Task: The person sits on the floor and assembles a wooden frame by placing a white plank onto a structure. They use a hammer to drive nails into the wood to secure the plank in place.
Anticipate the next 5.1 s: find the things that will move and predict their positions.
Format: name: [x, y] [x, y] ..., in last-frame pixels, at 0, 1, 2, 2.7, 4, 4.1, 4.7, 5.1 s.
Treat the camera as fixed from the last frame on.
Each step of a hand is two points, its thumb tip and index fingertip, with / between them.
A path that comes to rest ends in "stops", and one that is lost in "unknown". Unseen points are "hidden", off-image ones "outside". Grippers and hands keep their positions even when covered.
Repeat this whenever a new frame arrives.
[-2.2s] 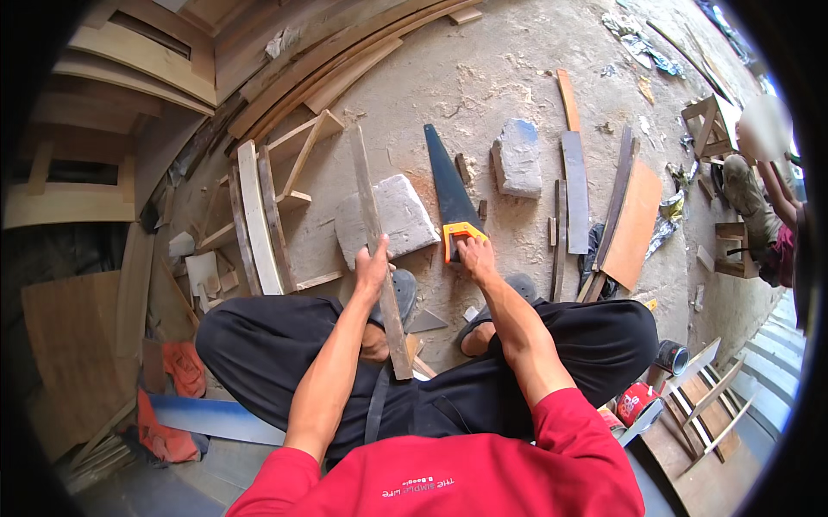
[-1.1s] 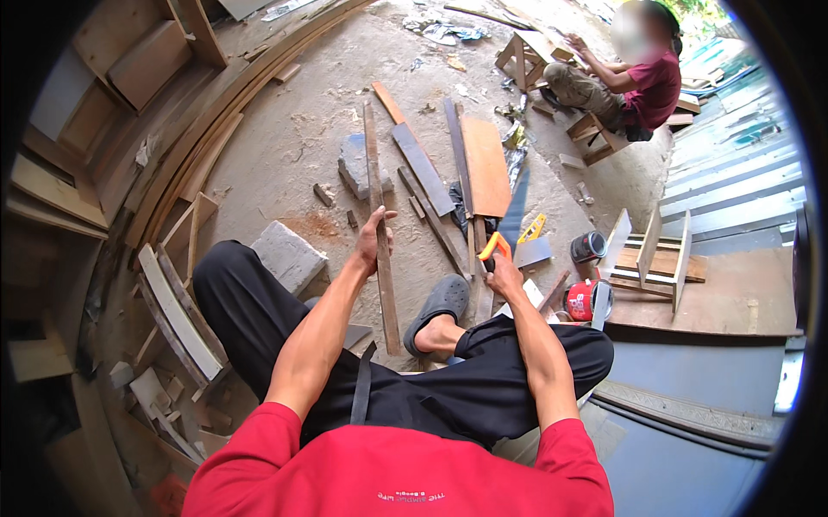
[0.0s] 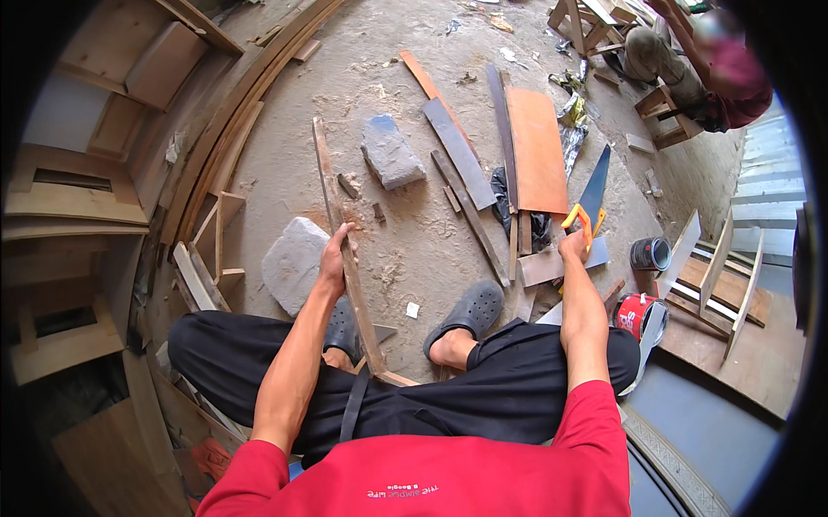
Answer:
hand saw with orange handle: [591, 200] [567, 213] [567, 213] [567, 213] hidden hidden hidden hidden
long brown wooden batten: [343, 246] [368, 226] [398, 242] [441, 219] [457, 190] [449, 193] [422, 151] [422, 151]
left hand: [343, 225]/[356, 227] [368, 231]/[377, 236] [376, 256]/[377, 268] [400, 258]/[405, 250] [438, 155]/[415, 132] [437, 157]/[416, 132] [447, 167]/[441, 145] [443, 161]/[436, 137]
right hand: [566, 237]/[576, 233] [383, 273]/[394, 251] [402, 271]/[417, 264] [438, 249]/[460, 243] [470, 243]/[484, 235] [466, 240]/[479, 232] [539, 97]/[548, 94] [529, 87]/[533, 90]

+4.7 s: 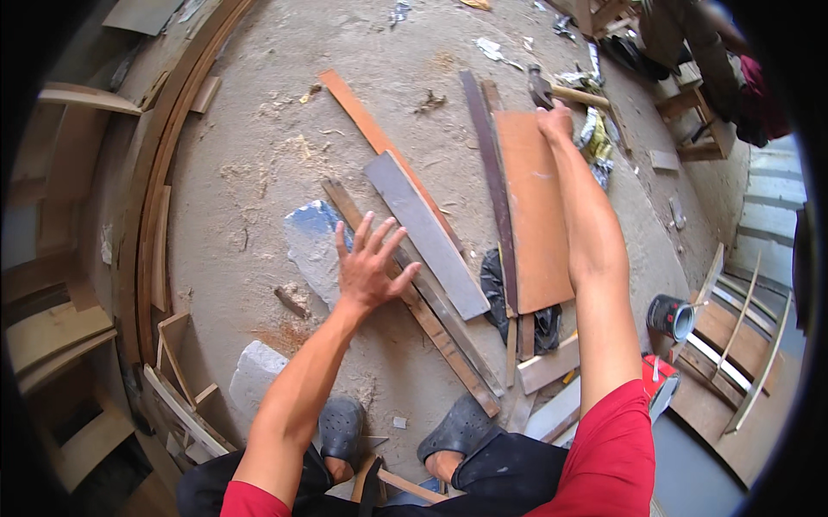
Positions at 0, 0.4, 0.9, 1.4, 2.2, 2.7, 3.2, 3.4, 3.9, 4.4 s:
claw hammer with wooden handle: [564, 93] [561, 111] [459, 385] outside [257, 479] [263, 462] [296, 474] [297, 475] [289, 486] [304, 491]
wooden frame with white plank: [181, 394] [181, 394] [181, 394] [181, 394] [181, 394] [181, 394] [197, 408] [199, 405] [204, 410] [214, 414]
left hand: [418, 265]/[405, 231] [411, 258]/[395, 221] [440, 409]/[412, 369] outside/[314, 487] [221, 472]/[237, 447] [251, 442]/[253, 444] [230, 424]/[216, 426] [233, 424]/[211, 426] [236, 426]/[207, 424] [248, 432]/[218, 426]
right hand: [541, 108]/[552, 100] [538, 118]/[544, 119] [437, 380]/[452, 364] [290, 506]/[327, 486] [268, 471]/[276, 446] [282, 462]/[288, 443] [302, 465]/[307, 457] [304, 467]/[306, 459] [292, 471]/[297, 468] [308, 476]/[314, 474]

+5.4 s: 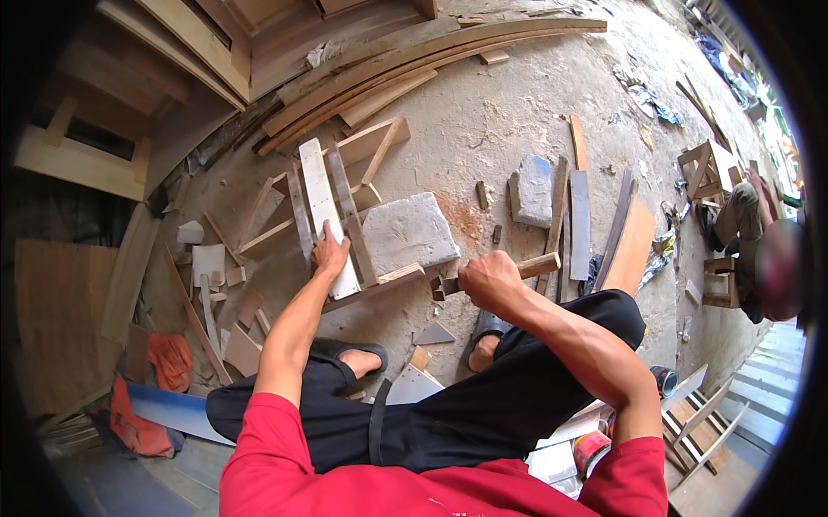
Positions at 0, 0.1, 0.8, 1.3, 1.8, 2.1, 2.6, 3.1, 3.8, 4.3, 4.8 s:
claw hammer with wooden handle: [492, 277] [494, 277] [503, 280] [506, 254] [493, 251] [501, 304] [502, 322] [492, 322] [488, 336] stops
wooden frame with white plank: [326, 211] [339, 211] [398, 196] [403, 201] [396, 216] [394, 217] [403, 212] [405, 210] [402, 210] [401, 201] [408, 203]
left hand: [350, 241]/[327, 220] [362, 243]/[339, 221] [421, 232]/[402, 209] [423, 242]/[407, 217] [390, 258]/[375, 246] [395, 268]/[381, 262] [405, 307]/[379, 277] [405, 301]/[376, 277] [395, 305]/[383, 292] [399, 169]/[394, 163] [413, 137]/[408, 127]
right hand: [475, 284]/[479, 287] [477, 283]/[480, 286] [485, 285]/[488, 289] [483, 261]/[483, 260] [483, 255]/[504, 255] [494, 280]/[504, 292] [496, 319]/[506, 317] [487, 319]/[497, 310] [444, 284]/[460, 256] [448, 292]/[461, 266] [459, 293]/[454, 274]

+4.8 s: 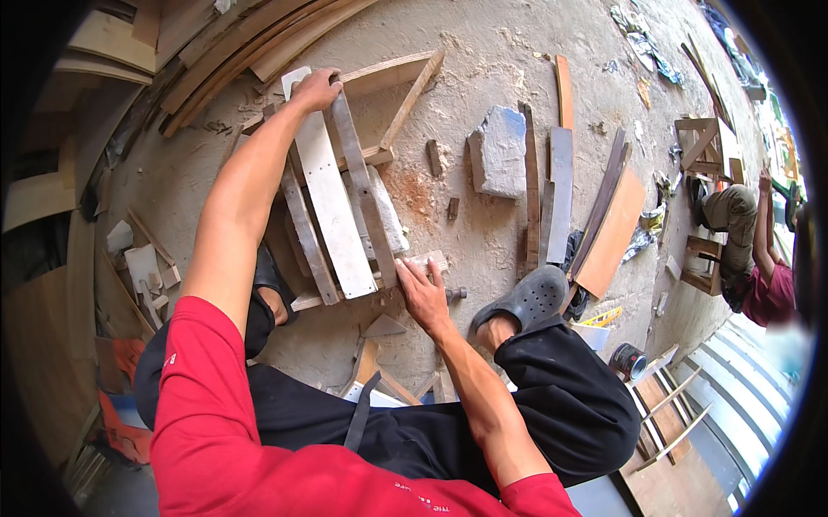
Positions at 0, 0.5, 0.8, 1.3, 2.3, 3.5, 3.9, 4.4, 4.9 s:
left hand: [341, 84]/[336, 71] [340, 84]/[335, 73] [350, 85]/[341, 68] [400, 226]/[378, 190] [382, 254]/[379, 212] [376, 259]/[383, 211] [383, 258]/[384, 212] [380, 259]/[383, 215] [380, 267]/[382, 215]
right hand: [407, 284]/[400, 263] [398, 287]/[399, 262] [403, 286]/[403, 261] [409, 277]/[408, 252] [421, 281]/[417, 256] [407, 257]/[418, 247] [390, 285]/[404, 278] [384, 286]/[395, 274] [383, 291]/[401, 278]

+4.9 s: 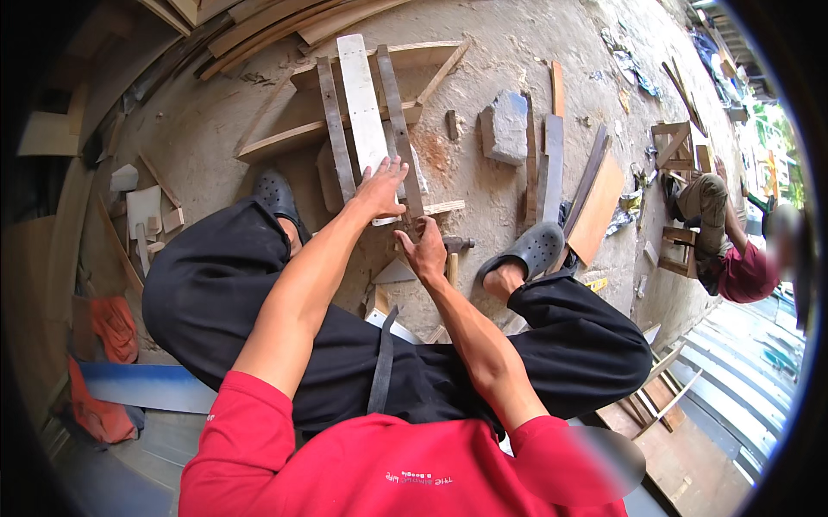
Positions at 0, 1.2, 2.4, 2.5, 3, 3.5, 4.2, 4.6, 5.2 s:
claw hammer with wooden handle: [453, 265] [453, 265] [453, 265] [453, 265] [453, 265] [453, 265] [453, 265] [459, 265] [480, 284]
right hand: [402, 230]/[418, 220] [421, 213]/[421, 201] [421, 213]/[417, 197] [420, 213]/[417, 198] [432, 222]/[429, 204] [516, 245]/[517, 236] [455, 273]/[462, 275] [441, 281]/[454, 275] [466, 287]/[473, 294]

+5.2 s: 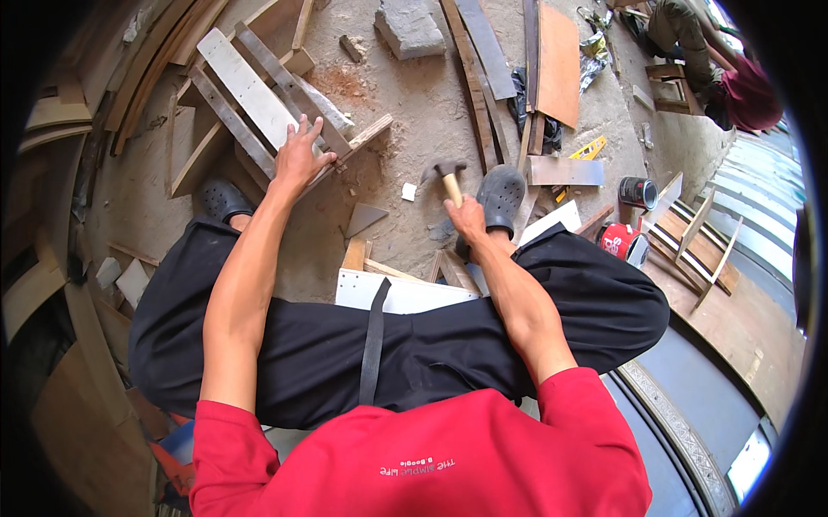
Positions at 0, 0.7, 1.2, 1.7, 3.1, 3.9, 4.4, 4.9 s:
black plastic bag: [530, 110] [530, 110] [530, 110] [530, 110] [531, 98] [593, 100] [558, 116] [548, 113]
dark purple-brown wood strip: [532, 54] [532, 54] [540, 40] [533, 35] [469, 36] stops
thin light-brown wood strip: [537, 132] [538, 118] [554, 72] [529, 40] [509, 29] stops
right hand: [446, 201]/[460, 203] [511, 143]/[539, 133] [543, 126]/[559, 117] [522, 110]/[528, 118] [524, 120]/[526, 117] [616, 95]/[616, 96] [524, 146]/[527, 147] [519, 127]/[512, 109]

